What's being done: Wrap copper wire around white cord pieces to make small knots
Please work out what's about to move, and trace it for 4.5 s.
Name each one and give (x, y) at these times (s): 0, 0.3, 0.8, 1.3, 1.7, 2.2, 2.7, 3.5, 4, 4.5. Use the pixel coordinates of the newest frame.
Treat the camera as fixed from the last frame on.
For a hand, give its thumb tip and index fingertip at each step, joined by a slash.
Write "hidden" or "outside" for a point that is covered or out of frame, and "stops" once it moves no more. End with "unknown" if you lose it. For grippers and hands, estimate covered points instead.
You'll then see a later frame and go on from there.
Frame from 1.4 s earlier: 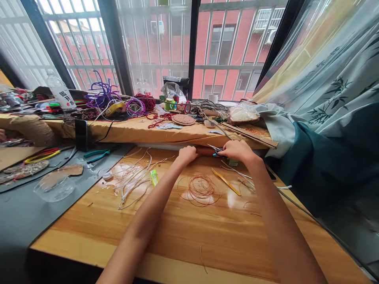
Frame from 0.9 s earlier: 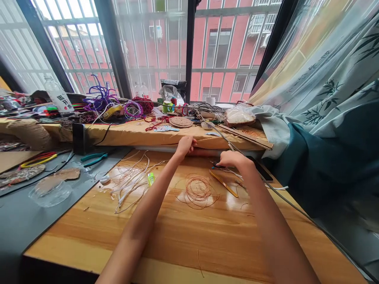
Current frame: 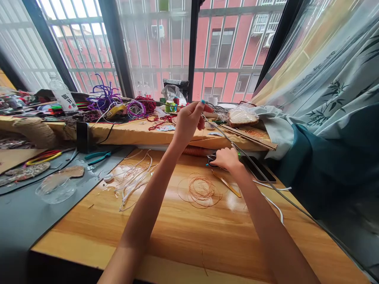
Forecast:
small blue-handled scissors: (211, 159) (209, 160) (215, 156) (219, 158) (218, 160) (218, 159) (213, 161) (217, 161) (212, 161) (218, 154)
thin copper wire strand: (203, 118) (205, 118) (211, 146) (201, 155) (203, 155) (206, 120) (209, 119) (203, 118) (206, 118) (214, 147)
left hand: (204, 98)/(212, 112) (206, 98)/(214, 113) (212, 142)/(210, 152) (200, 157)/(196, 156) (201, 152)/(200, 155) (205, 104)/(213, 108) (209, 98)/(218, 102) (201, 94)/(212, 99) (205, 95)/(216, 99) (214, 138)/(214, 147)
right hand: (211, 163)/(218, 159) (209, 162)/(215, 159) (215, 158)/(222, 158) (219, 160)/(225, 160) (219, 163)/(225, 164) (219, 162)/(224, 159) (213, 165)/(219, 161) (216, 166)/(224, 161) (213, 162)/(218, 160) (217, 158)/(224, 158)

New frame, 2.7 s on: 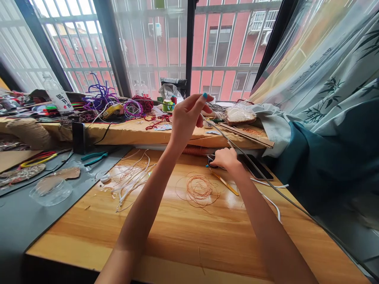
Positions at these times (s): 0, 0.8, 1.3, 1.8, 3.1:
small blue-handled scissors: (211, 159) (214, 160) (210, 160) (215, 153) (217, 153)
thin copper wire strand: (204, 117) (199, 116) (202, 116) (210, 145) (203, 161)
left hand: (204, 95)/(214, 100) (197, 92)/(207, 97) (200, 93)/(211, 97) (210, 136)/(211, 146) (201, 162)/(201, 164)
right hand: (211, 164)/(217, 159) (214, 164)/(222, 160) (211, 160)/(216, 159) (215, 156)/(222, 156) (216, 158)/(225, 158)

